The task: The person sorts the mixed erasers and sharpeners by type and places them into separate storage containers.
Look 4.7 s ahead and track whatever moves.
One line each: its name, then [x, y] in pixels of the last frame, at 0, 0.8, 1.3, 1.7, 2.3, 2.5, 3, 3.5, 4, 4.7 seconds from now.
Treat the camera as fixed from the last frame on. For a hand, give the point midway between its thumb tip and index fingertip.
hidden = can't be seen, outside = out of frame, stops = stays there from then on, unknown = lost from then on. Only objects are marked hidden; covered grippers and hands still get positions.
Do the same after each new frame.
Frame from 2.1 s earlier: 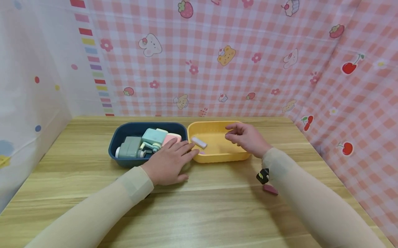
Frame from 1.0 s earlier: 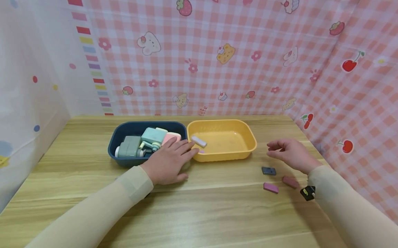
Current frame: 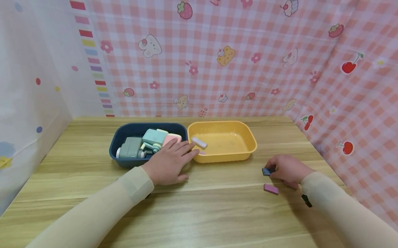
blue-gray eraser: [267, 172] [267, 172] [262, 171] [254, 161] [247, 153] [245, 152] [239, 147] [235, 145] [232, 142] [226, 138]
right hand: [263, 172] [264, 172] [259, 171] [250, 163] [243, 156] [242, 154] [236, 150] [232, 147] [229, 144] [223, 141]

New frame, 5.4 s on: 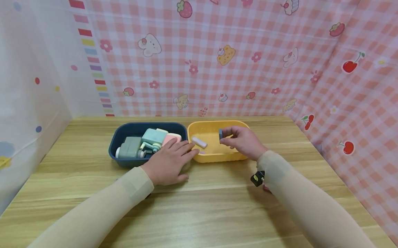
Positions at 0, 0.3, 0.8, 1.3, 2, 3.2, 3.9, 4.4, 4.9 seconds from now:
blue-gray eraser: [221, 135] [219, 134] [215, 130] [211, 123] [207, 119] [205, 128] [205, 132] [200, 146] [200, 146]
right hand: [218, 138] [216, 137] [213, 133] [210, 126] [205, 122] [203, 131] stops

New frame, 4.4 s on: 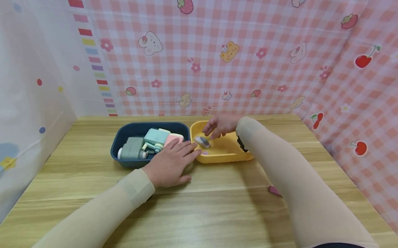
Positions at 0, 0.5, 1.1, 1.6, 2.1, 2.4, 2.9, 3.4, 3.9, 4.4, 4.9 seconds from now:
magenta eraser: [274, 191] [274, 191] [274, 191] [274, 191] [274, 191] [274, 191] [281, 195] stops
right hand: [206, 135] [207, 132] [217, 130] [237, 144] [258, 173] [266, 186] [275, 191] stops

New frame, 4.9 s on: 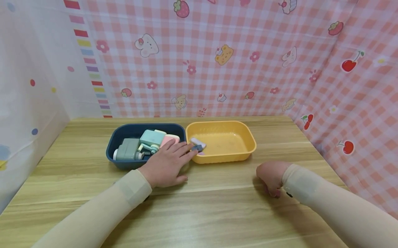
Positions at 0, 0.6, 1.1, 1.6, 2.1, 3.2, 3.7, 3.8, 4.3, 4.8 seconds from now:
magenta eraser: [274, 194] [255, 180] [248, 177] [243, 174] [238, 168] [223, 144] [215, 133] [213, 132] [210, 126] [208, 122]
right hand: [270, 188] [252, 182] [246, 180] [242, 178] [236, 170] [221, 143] [214, 133] [212, 132] [210, 126] [208, 122]

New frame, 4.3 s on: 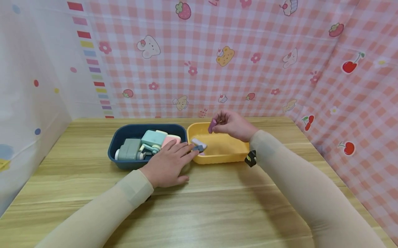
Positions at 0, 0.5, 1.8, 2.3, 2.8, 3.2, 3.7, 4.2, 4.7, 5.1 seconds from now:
magenta eraser: [211, 126] [209, 122] [205, 126] [205, 127] [206, 128] [204, 137] [206, 150] stops
right hand: [211, 127] [209, 123] [206, 126] [206, 128] [206, 128] [205, 129] [205, 128] [217, 124] [238, 128] [257, 143]

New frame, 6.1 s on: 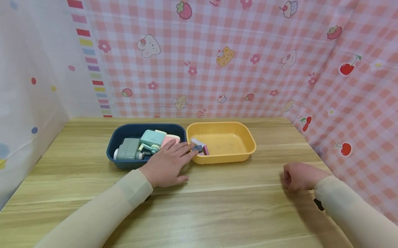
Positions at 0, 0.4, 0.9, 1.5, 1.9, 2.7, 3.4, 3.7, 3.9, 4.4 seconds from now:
light pink eraser: [285, 182] [282, 179] [282, 179] [281, 178] [277, 173] [275, 169] [273, 162] [272, 162] stops
right hand: [284, 182] [280, 179] [280, 181] [276, 180] [273, 173] [269, 168] [267, 162] [267, 161] stops

